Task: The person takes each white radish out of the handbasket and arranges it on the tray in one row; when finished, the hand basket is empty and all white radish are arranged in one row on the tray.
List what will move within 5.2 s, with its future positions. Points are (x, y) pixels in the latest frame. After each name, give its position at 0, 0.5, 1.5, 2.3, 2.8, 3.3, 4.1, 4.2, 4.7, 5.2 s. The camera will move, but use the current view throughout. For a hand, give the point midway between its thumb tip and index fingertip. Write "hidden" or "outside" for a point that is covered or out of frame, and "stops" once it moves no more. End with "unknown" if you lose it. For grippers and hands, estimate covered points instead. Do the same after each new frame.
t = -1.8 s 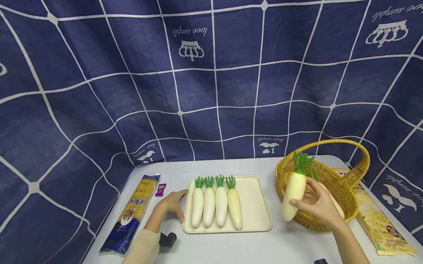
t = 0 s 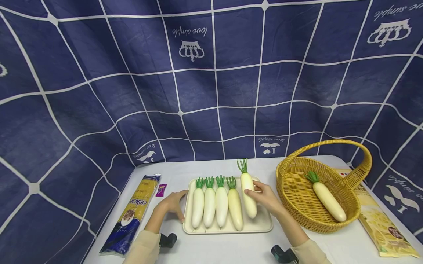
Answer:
white radish with green leaves: (248, 193) (248, 197) (248, 203) (248, 206) stops
right hand: (246, 189) (247, 194) (247, 199) (246, 205) (245, 205) (248, 201) (266, 198) (270, 197) (295, 189) (313, 185)

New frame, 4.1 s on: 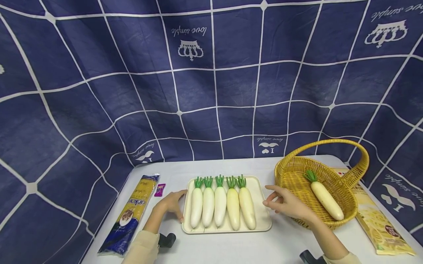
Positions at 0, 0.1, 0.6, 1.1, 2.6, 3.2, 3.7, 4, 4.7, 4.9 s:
white radish with green leaves: (325, 199) (325, 199) (325, 199) (325, 199) hidden hidden (317, 199) (312, 193) (311, 187) (313, 188)
right hand: (264, 197) (269, 196) (293, 188) (311, 184) unknown

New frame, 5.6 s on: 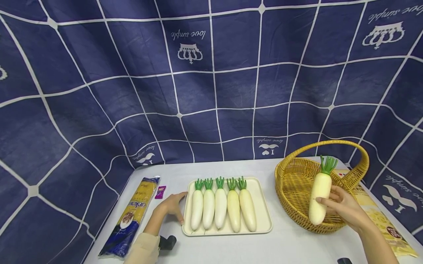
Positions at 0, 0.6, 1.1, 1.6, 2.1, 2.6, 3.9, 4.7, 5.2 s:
white radish with green leaves: (320, 196) (321, 199) (302, 203) (279, 203) (256, 196) (250, 191) (256, 197) (256, 203) (256, 205)
right hand: (323, 195) (321, 196) (303, 199) (279, 200) (256, 192) (250, 188) (257, 194) (258, 201) (260, 204)

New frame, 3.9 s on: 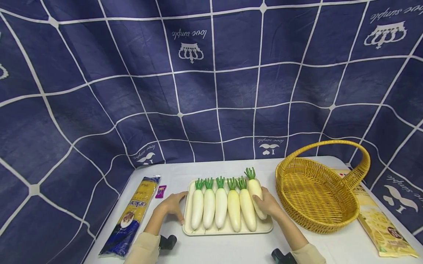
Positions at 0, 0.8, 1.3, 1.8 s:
right hand: (258, 194) (259, 201) (260, 204) unknown

